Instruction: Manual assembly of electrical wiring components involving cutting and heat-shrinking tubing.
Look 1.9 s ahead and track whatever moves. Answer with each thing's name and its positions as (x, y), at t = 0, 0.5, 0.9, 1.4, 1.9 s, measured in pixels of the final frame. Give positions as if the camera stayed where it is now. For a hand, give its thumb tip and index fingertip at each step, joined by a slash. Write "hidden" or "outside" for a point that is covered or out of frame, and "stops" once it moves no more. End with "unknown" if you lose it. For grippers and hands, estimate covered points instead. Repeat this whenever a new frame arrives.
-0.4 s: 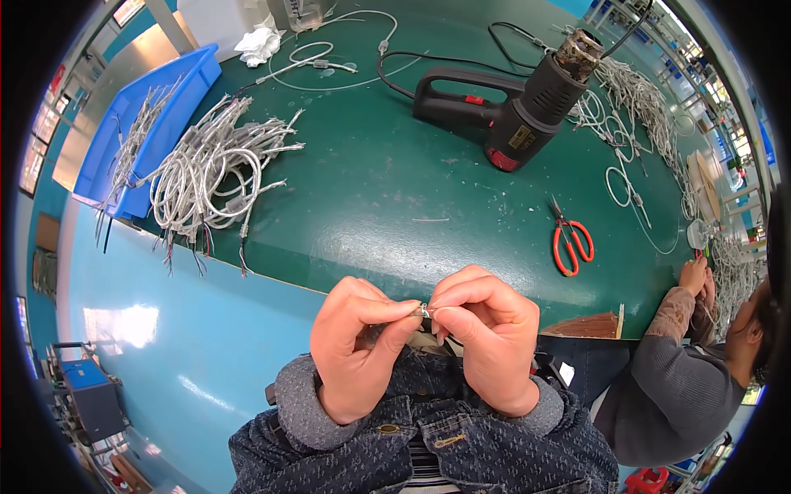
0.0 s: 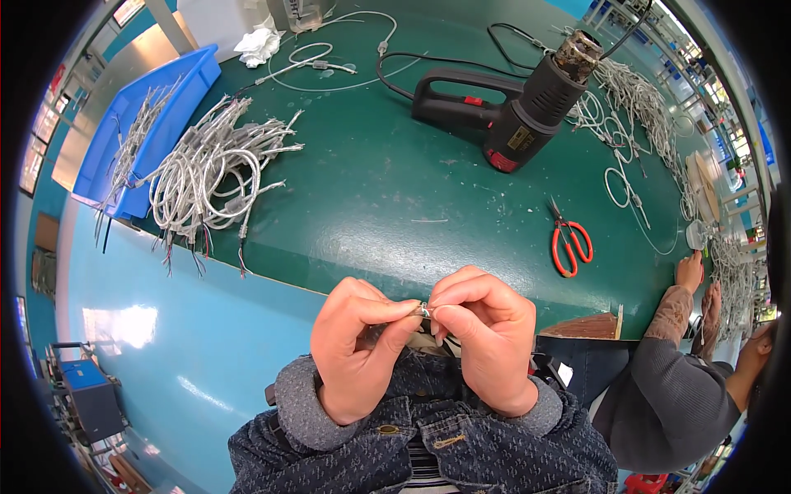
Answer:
silver braided cable with wire ends: (424, 310) (424, 308) (430, 304) (438, 299) (415, 296)
left hand: (420, 320)/(409, 307) (420, 318)/(410, 305) (421, 316)/(417, 305) (422, 314)/(424, 300) (400, 306)/(405, 296)
right hand: (436, 308)/(437, 305) (437, 306)/(435, 301) (442, 293)/(442, 303) (461, 293)/(453, 305) (436, 296)/(444, 290)

